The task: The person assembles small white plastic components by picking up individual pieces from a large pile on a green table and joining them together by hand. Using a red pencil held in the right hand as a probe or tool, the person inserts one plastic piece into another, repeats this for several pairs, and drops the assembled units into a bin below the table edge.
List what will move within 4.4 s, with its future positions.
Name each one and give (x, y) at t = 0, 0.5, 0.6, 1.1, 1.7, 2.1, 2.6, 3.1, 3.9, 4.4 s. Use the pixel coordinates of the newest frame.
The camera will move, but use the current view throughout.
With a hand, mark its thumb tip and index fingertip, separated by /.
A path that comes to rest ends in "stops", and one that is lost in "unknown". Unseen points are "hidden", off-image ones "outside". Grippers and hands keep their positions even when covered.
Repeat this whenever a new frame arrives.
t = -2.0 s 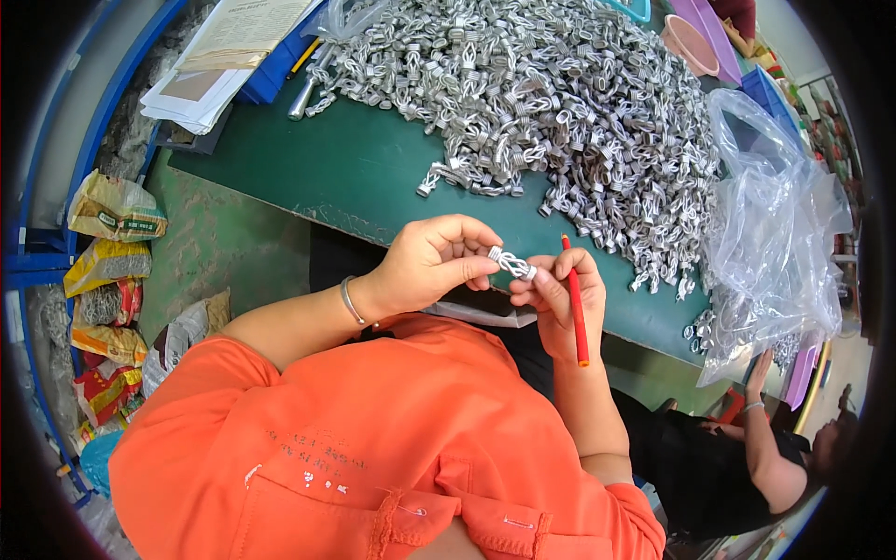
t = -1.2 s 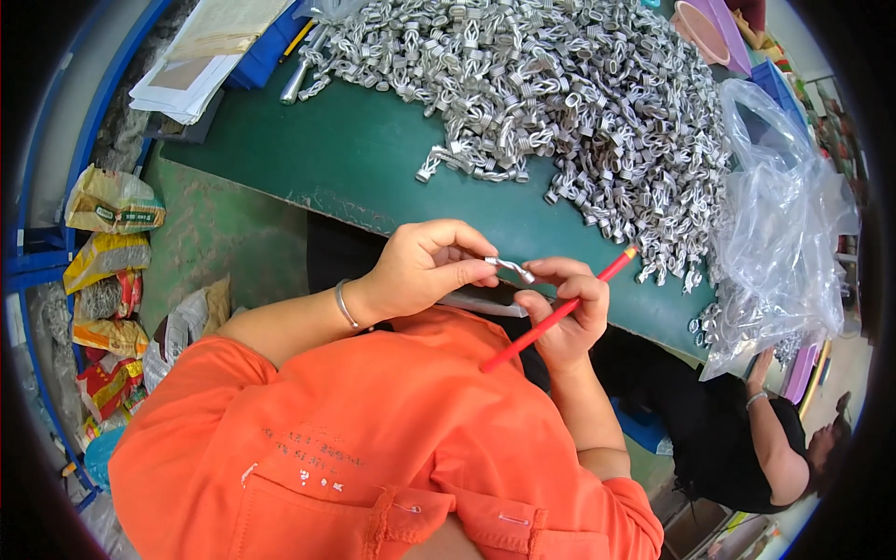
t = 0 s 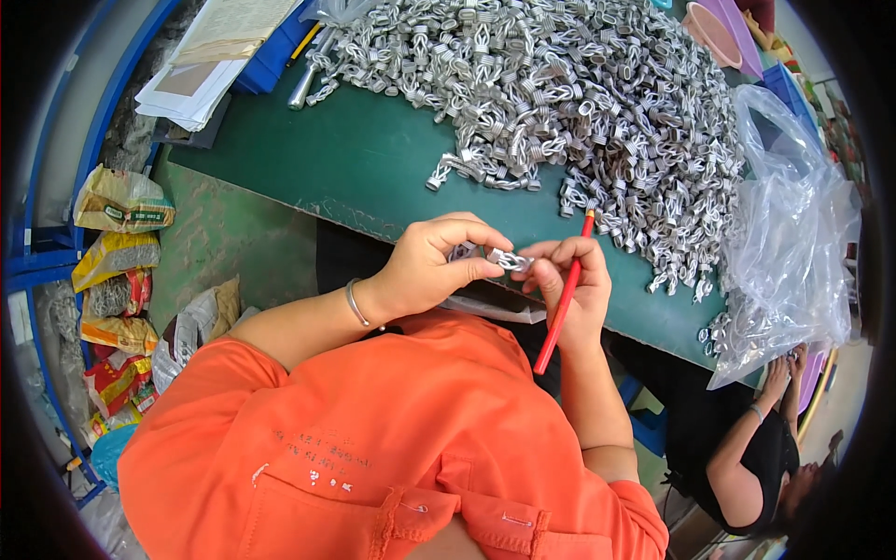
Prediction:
red pencil: (564, 294) (571, 309) (579, 255) (579, 284) (568, 307) (589, 230) (560, 288) (548, 216) (564, 280) (536, 201)
silvery knot-shaped piece: (462, 253) (468, 264) (469, 257) (464, 240) (450, 274) hidden hidden hidden hidden hidden
silvery knot-shaped piece: (510, 260) (501, 256) (490, 246) (477, 237) (459, 244) hidden hidden hidden hidden hidden
silvery knot-shaped piece: hidden hidden hidden (526, 243) (487, 270) (461, 281) hidden hidden hidden hidden
silvery knot-shaped piece: hidden hidden hidden hidden hidden (578, 196) (521, 259) (438, 245) (459, 239) (441, 298)
silvery knot-shaped piece: hidden hidden hidden hidden hidden hidden hidden hidden (510, 243) (455, 287)
left hand: (495, 271)/(503, 246) (485, 237)/(499, 233) (476, 221)/(494, 218) (498, 250)/(504, 228) (478, 254)/(493, 251) (454, 274)/(464, 270) (501, 268)/(513, 246) (455, 217)/(459, 212) (487, 254)/(494, 234) (462, 281)/(478, 286)
right hand: (538, 268)/(560, 261) (533, 272)/(569, 275) (553, 234)/(578, 236) (551, 248)/(570, 252) (533, 279)/(565, 280) (586, 219)/(589, 218) (542, 264)/(563, 260) (532, 208)/(545, 203) (521, 265)/(559, 262) (515, 196)/(536, 189)

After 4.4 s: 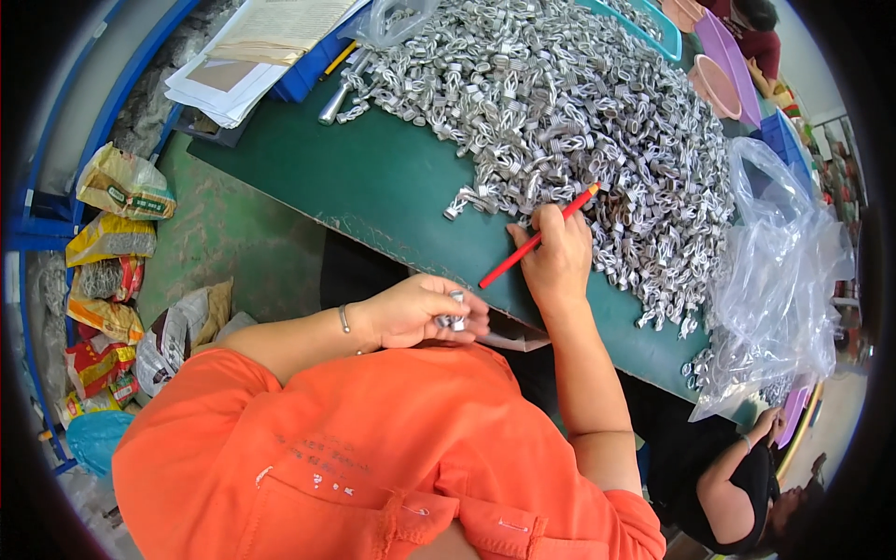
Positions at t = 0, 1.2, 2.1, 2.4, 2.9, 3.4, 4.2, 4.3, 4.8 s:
red pencil: (539, 237) (574, 253) (579, 262) (571, 244) (565, 307) (553, 319) (555, 303) (555, 308) (560, 253)
silvery knot-shaped piece: hidden (480, 269) (471, 269) (460, 254) (468, 265) (453, 257) (471, 262) (467, 263) (424, 324)
silvery knot-shaped piece: hidden hidden hidden (547, 234) (519, 276) (490, 269) (490, 263) (486, 265) (436, 326)
silvery knot-shaped piece: hidden hidden hidden hidden hidden hidden (520, 272) (519, 275) (450, 321)
left hand: (464, 306)/(479, 311) (473, 244)/(489, 251) (478, 237)/(494, 241) (495, 263)/(494, 261) (505, 286)/(507, 266) (485, 255)/(496, 249) (509, 279)/(511, 261) (504, 282)/(509, 263) (449, 305)/(463, 312)
right hand: (520, 230)/(540, 225) (573, 241)/(582, 242) (554, 239)/(578, 243) (556, 227)/(575, 229) (548, 275)/(565, 275) (521, 288)/(555, 292) (524, 285)/(552, 290) (524, 288)/(553, 296) (555, 243)/(559, 238)

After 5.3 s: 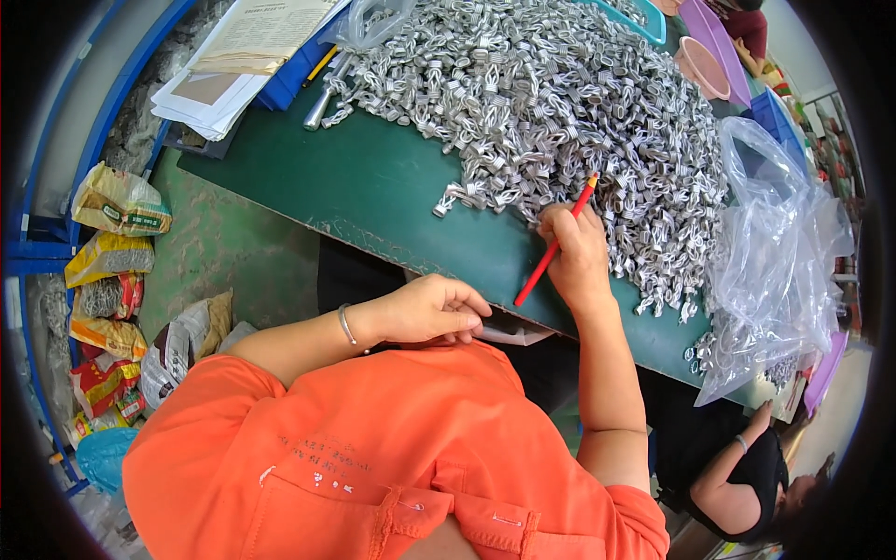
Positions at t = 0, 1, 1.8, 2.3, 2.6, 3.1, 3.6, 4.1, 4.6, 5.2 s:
red pencil: (556, 241) (562, 258) (559, 308) (556, 294) (559, 268) (553, 315) (516, 222) (578, 292) (555, 313) (538, 251)
silvery knot-shaped piece: hidden (465, 261) (458, 274) (457, 262) (443, 280) (456, 266) (418, 332) hidden hidden hidden
silvery knot-shaped piece: hidden (532, 225) (519, 280) (486, 258) (445, 249) (468, 264) (425, 327) hidden hidden hidden
silvery knot-shaped piece: hidden hidden (529, 225) (529, 225) (534, 227) (506, 273) (435, 323) hidden hidden hidden
silvery knot-shaped piece: hidden hidden hidden hidden hidden hidden hidden (521, 263) (508, 274) (433, 246)
left hand: (475, 322)/(484, 313) (459, 239)/(472, 236) (494, 292)/(496, 273) (473, 246)/(486, 240) (471, 249)/(473, 247) (494, 282)/(498, 260) (442, 306)/(457, 310) (479, 328)/(486, 310) (488, 285)/(495, 266) (463, 252)/(468, 240)
right hand: (551, 236)/(551, 225) (537, 243)/(555, 242) (531, 281)/(554, 279) (531, 267)/(552, 270) (542, 239)/(560, 246) (521, 290)/(546, 292) (502, 217)/(515, 209) (550, 250)/(554, 244) (525, 287)/(549, 285) (514, 230)/(528, 231)

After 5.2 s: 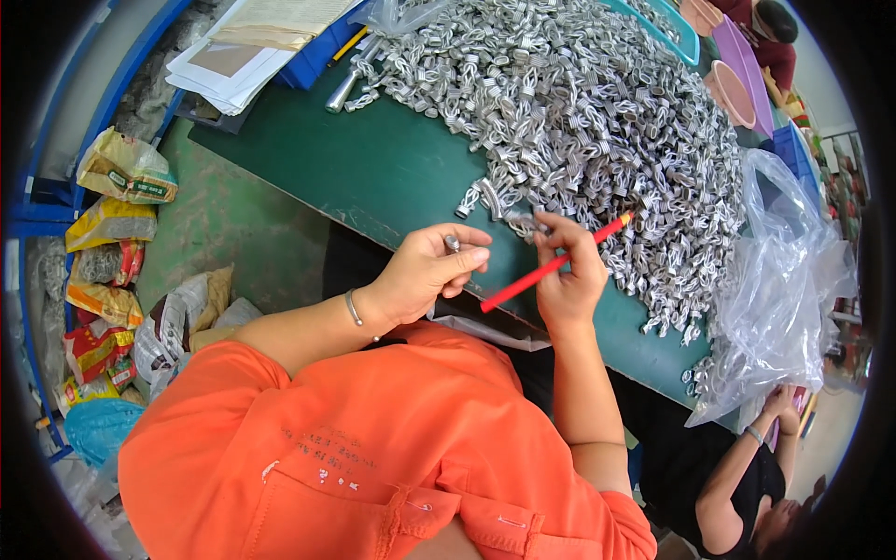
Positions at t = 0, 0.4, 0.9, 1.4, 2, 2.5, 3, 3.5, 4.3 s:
red pencil: (557, 262) (567, 308) (560, 301) (564, 302) (538, 255) (558, 282) (571, 310) (566, 304) (804, 210)
silvery knot-shaped piece: (452, 245) (469, 261) (453, 240) (461, 249) (427, 324) hidden hidden hidden hidden
silvery knot-shaped piece: (525, 221) (519, 272) (493, 258) (470, 253) (434, 328) hidden hidden hidden hidden
silvery knot-shaped piece: hidden (519, 227) (519, 227) (516, 265) (445, 321) hidden hidden hidden hidden
curved slotted silvery piece: hidden hidden hidden hidden hidden (521, 248) (516, 274) (532, 286) hidden
left hand: (483, 254)/(488, 243) (499, 283)/(504, 261) (477, 240)/(491, 237) (497, 266)/(502, 253) (450, 301)/(463, 311) (480, 302)/(488, 270) (493, 284)/(500, 264) (511, 301)/(515, 291) (493, 263)/(492, 259)
right hand: (535, 237)/(550, 241) (545, 276)/(564, 271) (531, 270)/(551, 273) (537, 269)/(555, 270) (515, 237)/(534, 238) (536, 259)/(559, 270) (543, 286)/(570, 287) (544, 283)/(576, 282) (803, 203)/(808, 210)

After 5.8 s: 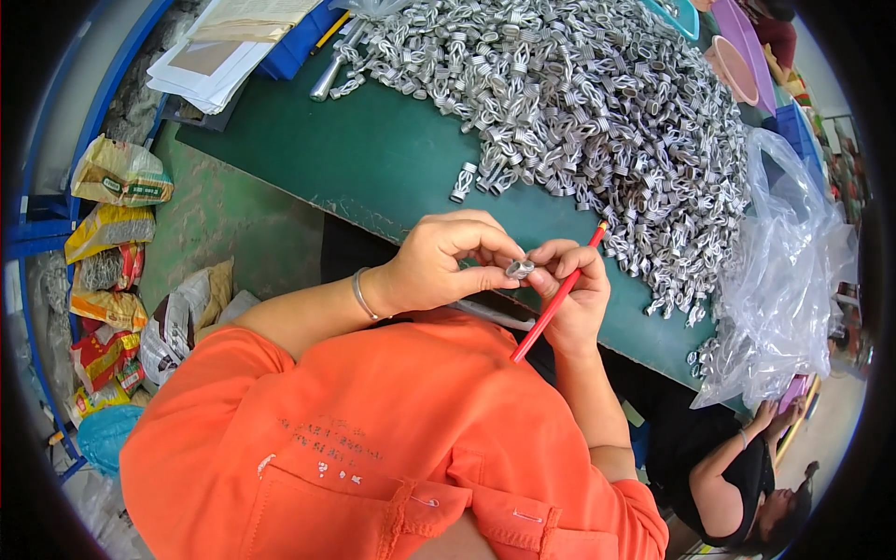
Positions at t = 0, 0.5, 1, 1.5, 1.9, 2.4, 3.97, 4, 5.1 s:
red pencil: (560, 293) (561, 294) (722, 258) (674, 243) (563, 275) (564, 262) (793, 200) (807, 199) (659, 264)
curved slotted silvery piece: hidden hidden hidden hidden (494, 176) (522, 218) hidden hidden hidden
left hand: (508, 277)/(517, 255) (501, 273)/(515, 271) (468, 219)/(476, 199) (501, 204)/(491, 180) (485, 216)/(488, 191) (492, 207)/(497, 209) (468, 239)/(471, 228) (449, 226)/(450, 218) (379, 97)/(372, 94)
right hand: (531, 273)/(560, 272) (533, 264)/(561, 265) (721, 209)/(732, 240) (669, 203)/(683, 220) (543, 249)/(561, 257) (546, 235)/(565, 232) (784, 181)/(792, 199) (803, 174)/(809, 192) (645, 227)/(660, 247)

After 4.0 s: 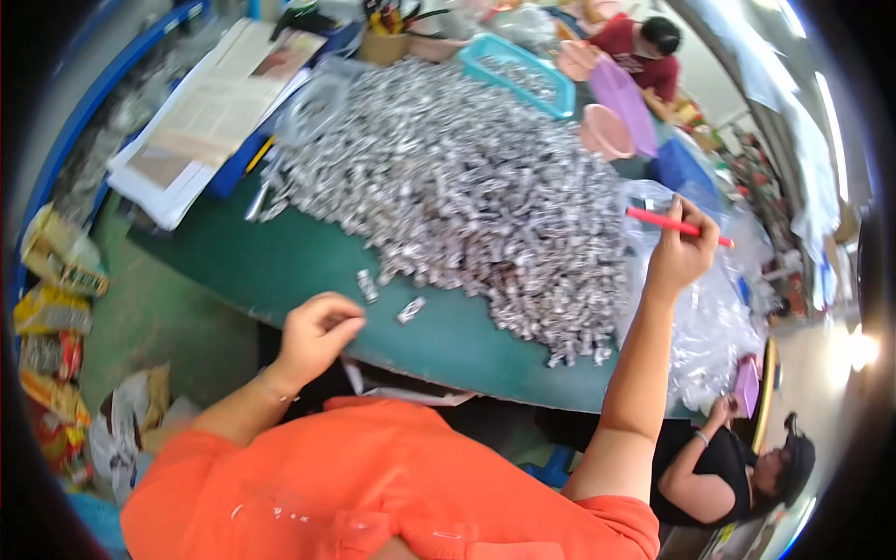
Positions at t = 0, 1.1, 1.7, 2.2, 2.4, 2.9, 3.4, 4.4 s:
red pencil: (678, 227) (543, 324) (433, 337) (453, 339) (460, 357) (466, 383) (455, 395) (456, 378)
silvery knot-shaped piece: (410, 309) (410, 309) (419, 319) (425, 326) (429, 344) (438, 366) (426, 385) hidden
silvery knot-shaped piece: (367, 286) (367, 286) (367, 286) (367, 286) (367, 286) (367, 286) (367, 286) (422, 360)
left hand: (366, 325)/(366, 318) (301, 216)/(296, 213) (377, 312)/(383, 297) (401, 337)/(409, 324) (415, 346)/(422, 329) (423, 368)/(428, 352) (384, 348)/(385, 333) (403, 361)/(405, 350)
right hand: (670, 208)/(679, 220) (525, 299)/(541, 311) (432, 339)/(430, 329) (451, 329)/(451, 329) (448, 340)/(458, 339) (450, 366)/(468, 367) (434, 388)/(458, 386) (431, 365)/(453, 368)

